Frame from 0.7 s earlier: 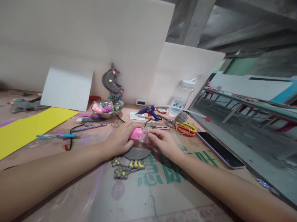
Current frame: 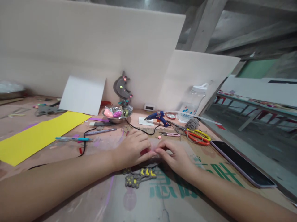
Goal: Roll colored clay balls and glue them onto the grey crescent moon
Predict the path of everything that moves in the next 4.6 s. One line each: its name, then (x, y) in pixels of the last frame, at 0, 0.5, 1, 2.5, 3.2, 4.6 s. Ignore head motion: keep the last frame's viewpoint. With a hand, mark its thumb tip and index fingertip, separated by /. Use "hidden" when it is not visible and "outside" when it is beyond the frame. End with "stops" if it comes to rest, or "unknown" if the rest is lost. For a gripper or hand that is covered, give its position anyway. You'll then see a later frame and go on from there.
pink clay in clear plastic bag: (151, 150) (150, 139) (151, 140) (151, 144) (151, 147) (148, 145)
left hand: (155, 153)/(148, 150) (156, 156)/(150, 149) (151, 152)/(149, 153) (150, 147)/(156, 136) (151, 146)/(153, 137) (156, 151)/(156, 145)
right hand: (157, 149)/(158, 154) (157, 146)/(155, 149) (153, 150)/(154, 154) (159, 145)/(153, 142) (157, 150)/(151, 144) (159, 148)/(155, 147)

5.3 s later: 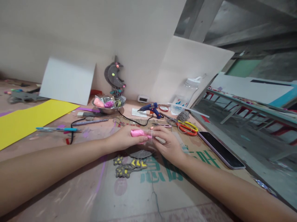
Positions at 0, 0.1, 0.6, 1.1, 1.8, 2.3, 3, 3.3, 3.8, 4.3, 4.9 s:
pink clay in clear plastic bag: (139, 133) (138, 132) (138, 132) (138, 135) (137, 136) (131, 125) stops
small pink clay ball: hidden hidden hidden hidden hidden (150, 127) (157, 125) (160, 126) (160, 128) (162, 126) (156, 128)
left hand: (148, 138)/(146, 139) (149, 138)/(148, 138) (147, 135)/(146, 135) (148, 139)/(149, 136) (147, 138)/(147, 141) (139, 124)/(138, 129) (140, 124)/(138, 130) (140, 125)/(138, 130) (140, 125)/(138, 131) (141, 126)/(138, 132) (142, 126)/(141, 128)
right hand: (151, 136)/(145, 135) (152, 136)/(146, 135) (150, 135)/(149, 133) (150, 137)/(147, 135) (151, 138)/(146, 138) (158, 130)/(156, 130) (159, 125)/(155, 120) (157, 127)/(155, 121) (160, 121)/(156, 126) (157, 125)/(156, 123) (155, 128)/(155, 126)

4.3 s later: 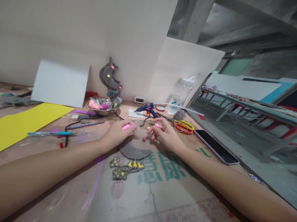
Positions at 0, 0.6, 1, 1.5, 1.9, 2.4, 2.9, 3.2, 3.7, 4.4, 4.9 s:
pink clay in clear plastic bag: (128, 126) (128, 127) (136, 135) (133, 137) (134, 137) (134, 137) (133, 139) (133, 137) (133, 137) (133, 138) (132, 136)
small pink clay ball: (158, 126) (152, 128) (147, 133) (145, 138) (144, 137) (145, 137) (146, 137) (145, 138) (145, 137) hidden hidden
left hand: (137, 126)/(135, 132) (138, 127)/(137, 129) (134, 134)/(144, 131) (142, 137)/(145, 137) (143, 139)/(147, 134) (142, 139)/(144, 134) (142, 139)/(143, 136) (142, 138)/(144, 133) (143, 138)/(147, 134) (140, 138)/(140, 138) (139, 130)/(140, 132)
right hand: (153, 125)/(152, 123) (151, 128)/(151, 126) (148, 133)/(145, 132) (145, 141)/(141, 136) (146, 139)/(144, 134) (145, 138)/(146, 136) (144, 140)/(146, 136) (145, 138)/(144, 137) (146, 139)/(145, 138) (143, 146)/(142, 147) (152, 130)/(149, 131)

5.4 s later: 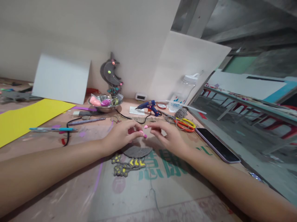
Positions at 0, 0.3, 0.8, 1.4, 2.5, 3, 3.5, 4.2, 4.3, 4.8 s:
pink clay in clear plastic bag: (133, 133) (134, 134) (135, 135) (137, 133) (137, 135) (139, 135) (140, 140) (140, 142) (139, 142) (139, 137)
left hand: (143, 133)/(141, 133) (144, 138)/(142, 135) (142, 137)/(145, 130) (138, 132)/(145, 122) (144, 143)/(146, 124) (142, 141)/(148, 122) (142, 144)/(149, 124) (144, 147)/(149, 122) (145, 151)/(150, 123) (146, 145)/(148, 120)
right hand: (152, 130)/(147, 126) (144, 144)/(138, 136) (147, 136)/(145, 137) (146, 135)/(145, 135) (147, 133)/(146, 137) (148, 134)/(144, 134) (146, 138)/(142, 139) (145, 141)/(138, 140) (145, 141)/(139, 141) (145, 138)/(139, 136)

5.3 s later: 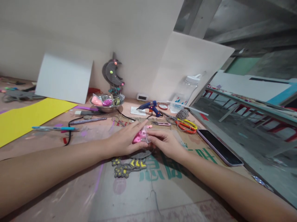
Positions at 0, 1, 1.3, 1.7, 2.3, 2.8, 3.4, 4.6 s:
left hand: (147, 145)/(149, 120) (146, 141)/(148, 118) (146, 141)/(149, 120) (146, 142)/(148, 120) (144, 139)/(147, 119) (146, 140)/(147, 119) (146, 139)/(147, 118) (145, 136)/(148, 121)
right hand: (148, 137)/(142, 134) (149, 133)/(142, 129) (148, 136)/(140, 133) (149, 134)/(145, 136) (147, 138)/(140, 135) (147, 136)/(145, 135) (148, 133)/(146, 132) (148, 133)/(149, 136)

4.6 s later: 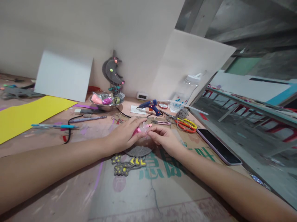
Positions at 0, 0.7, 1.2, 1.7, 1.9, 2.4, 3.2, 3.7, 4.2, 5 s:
pink clay in clear plastic bag: (140, 130) (140, 137) (139, 134) (140, 135) (140, 135) (140, 135) (138, 137) (138, 134) stops
left hand: (145, 134)/(148, 120) (145, 142)/(149, 121) (147, 142)/(149, 118) (147, 144)/(149, 120) (147, 145)/(149, 121) (147, 144)/(149, 121) (148, 143)/(149, 118) (148, 144)/(148, 116) (146, 139)/(149, 121) (147, 139)/(148, 121)
right hand: (148, 132)/(149, 135) (143, 145)/(137, 146) (147, 137)/(144, 134) (148, 134)/(148, 136) (147, 136)/(148, 138) (149, 144)/(143, 149) (149, 143)/(137, 138) (147, 137)/(144, 138) (150, 132)/(152, 136) (144, 141)/(139, 141)

